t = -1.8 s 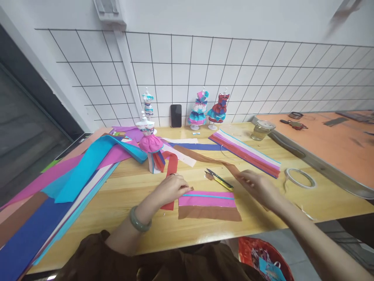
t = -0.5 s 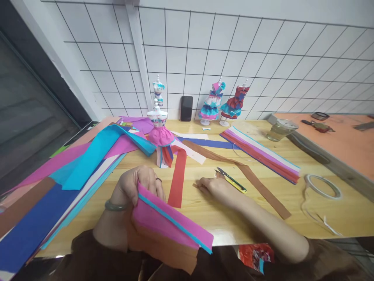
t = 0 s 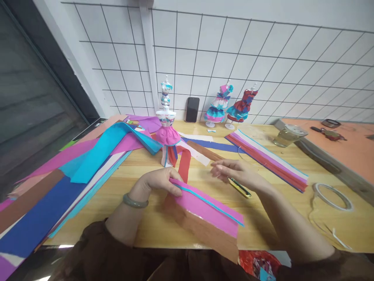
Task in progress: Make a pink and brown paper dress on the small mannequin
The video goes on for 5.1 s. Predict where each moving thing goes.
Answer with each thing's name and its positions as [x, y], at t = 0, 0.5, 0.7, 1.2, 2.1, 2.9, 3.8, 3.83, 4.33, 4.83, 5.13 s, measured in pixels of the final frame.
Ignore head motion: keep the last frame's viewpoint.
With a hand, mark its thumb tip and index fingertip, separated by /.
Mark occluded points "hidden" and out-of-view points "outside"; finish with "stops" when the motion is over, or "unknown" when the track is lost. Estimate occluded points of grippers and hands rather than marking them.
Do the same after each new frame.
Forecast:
pink and brown paper panel with blue stripe: [205, 219] [200, 196] [202, 195] [201, 193] [209, 201] [202, 189] [192, 190] [193, 190] [194, 192] stops
left hand: [181, 196]/[180, 196] [184, 183]/[184, 186] [185, 175]/[187, 178] [187, 173]/[185, 173] [195, 180]/[192, 183] [187, 175]/[184, 176] [176, 184]/[171, 180] [176, 185]/[171, 180] [178, 182]/[169, 179] [179, 170]/[173, 170] [186, 169]/[179, 168]
right hand: [218, 167]/[212, 170] [204, 189]/[208, 193] [206, 189]/[210, 193] [207, 186]/[205, 188] [202, 182]/[202, 189] [210, 179]/[207, 179] [207, 177]/[206, 178] [207, 177]/[206, 177] [250, 180]/[243, 174] [323, 196]/[327, 203] [328, 198]/[328, 203]

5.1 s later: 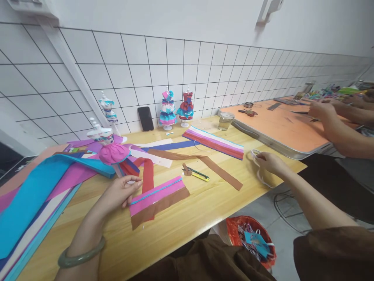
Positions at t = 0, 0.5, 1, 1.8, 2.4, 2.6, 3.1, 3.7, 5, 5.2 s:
roll of white double-sided tape: [257, 157] [244, 137] [187, 132] [169, 138] [171, 165] stops
left hand: [144, 181]/[142, 181] [153, 184]/[152, 183] [156, 190]/[158, 186] [145, 188]/[155, 179] [149, 182]/[156, 183] [148, 180]/[155, 181] [147, 180]/[153, 179] [153, 186]/[157, 181] [152, 214]/[158, 211] [150, 216]/[156, 214]
right hand: [255, 158]/[256, 162] [246, 143]/[243, 140] [188, 141]/[186, 137] [165, 152]/[164, 150] [170, 170]/[171, 172] [165, 175]/[164, 176] [147, 222]/[143, 226] [149, 266]/[159, 279] outside/[137, 265] [162, 220]/[159, 228]

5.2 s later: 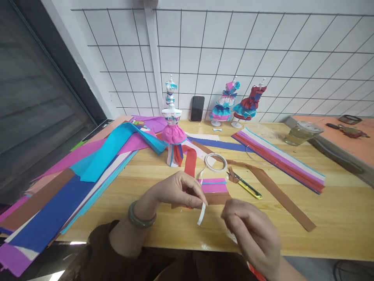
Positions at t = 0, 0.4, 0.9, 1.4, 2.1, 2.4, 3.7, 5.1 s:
small mannequin with pink paper skirt: [174, 133] [174, 133] [174, 133] [174, 133] [176, 134] [178, 135] [191, 148] [196, 151]
left hand: [204, 206]/[206, 207] [201, 205]/[198, 208] [200, 193]/[212, 189] [177, 154]/[182, 157] [179, 113]/[167, 106] [179, 113]/[174, 105] [193, 127]/[194, 114] [207, 135]/[214, 129]
right hand: [225, 220]/[218, 226] [210, 211]/[192, 204] [221, 209]/[204, 206] [212, 139]/[203, 141] [213, 141]/[209, 141] [213, 133]/[209, 139] [215, 127]/[207, 133] [216, 129]/[220, 122]

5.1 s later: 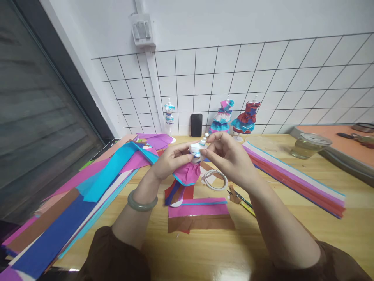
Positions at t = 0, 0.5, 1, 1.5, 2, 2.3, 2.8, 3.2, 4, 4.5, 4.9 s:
small mannequin with pink paper skirt: [188, 172] [188, 174] [188, 174] [185, 169] [184, 173] [184, 173] [184, 174] [182, 170] [174, 167] [178, 175] [181, 178]
left hand: [196, 157]/[203, 150] [198, 159]/[206, 148] [198, 156]/[205, 147] [193, 156]/[200, 144] [192, 155]/[198, 142] [192, 155]/[199, 141] [193, 153]/[200, 143] [196, 153]/[196, 140] [188, 151]/[189, 137] [188, 151]/[191, 136] [189, 151]/[193, 135]
right hand: [204, 151]/[208, 144] [203, 155]/[207, 146] [203, 157]/[206, 149] [206, 158]/[205, 151] [204, 158]/[201, 151] [204, 158]/[198, 152] [202, 159]/[198, 155] [201, 158]/[199, 151] [199, 161]/[202, 168] [197, 158]/[201, 166] [196, 162]/[193, 159]

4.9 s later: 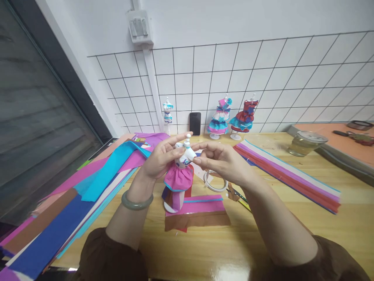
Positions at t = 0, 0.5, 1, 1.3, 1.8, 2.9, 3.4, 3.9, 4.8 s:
small mannequin with pink paper skirt: [179, 176] [185, 171] [188, 169] [183, 158] [178, 157] [177, 167] [176, 166] [178, 168] [170, 165]
left hand: [187, 149]/[191, 133] [188, 147]/[184, 136] [199, 158]/[195, 142] [192, 155]/[196, 141] [188, 149]/[191, 138] [192, 154]/[195, 143] [189, 151]/[191, 141] [192, 157]/[196, 145] [186, 150]/[189, 139]
right hand: [194, 160]/[191, 157] [195, 157]/[192, 156] [202, 155]/[197, 154] [198, 158]/[197, 160] [198, 157]/[195, 160] [197, 151]/[194, 156] [196, 152]/[194, 158] [194, 153]/[192, 148] [191, 161]/[191, 149]

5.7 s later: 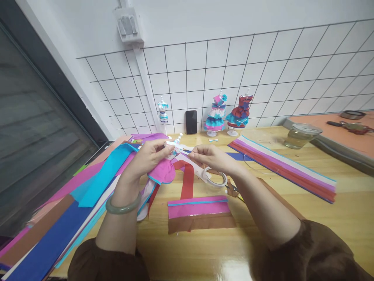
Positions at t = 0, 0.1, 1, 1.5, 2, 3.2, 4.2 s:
small mannequin with pink paper skirt: [163, 169] [163, 169] [171, 179] [177, 186] [180, 170] [165, 159] [170, 161]
left hand: [175, 147]/[176, 153] [175, 147]/[176, 153] [179, 148]/[184, 136] [185, 151]/[187, 132] [186, 142]/[185, 141] [179, 150]/[179, 137] [183, 150]/[180, 135]
right hand: [191, 155]/[198, 163] [191, 154]/[199, 163] [192, 160]/[191, 162] [196, 165]/[186, 160] [191, 151]/[188, 149] [193, 150]/[193, 155] [195, 143]/[199, 151]

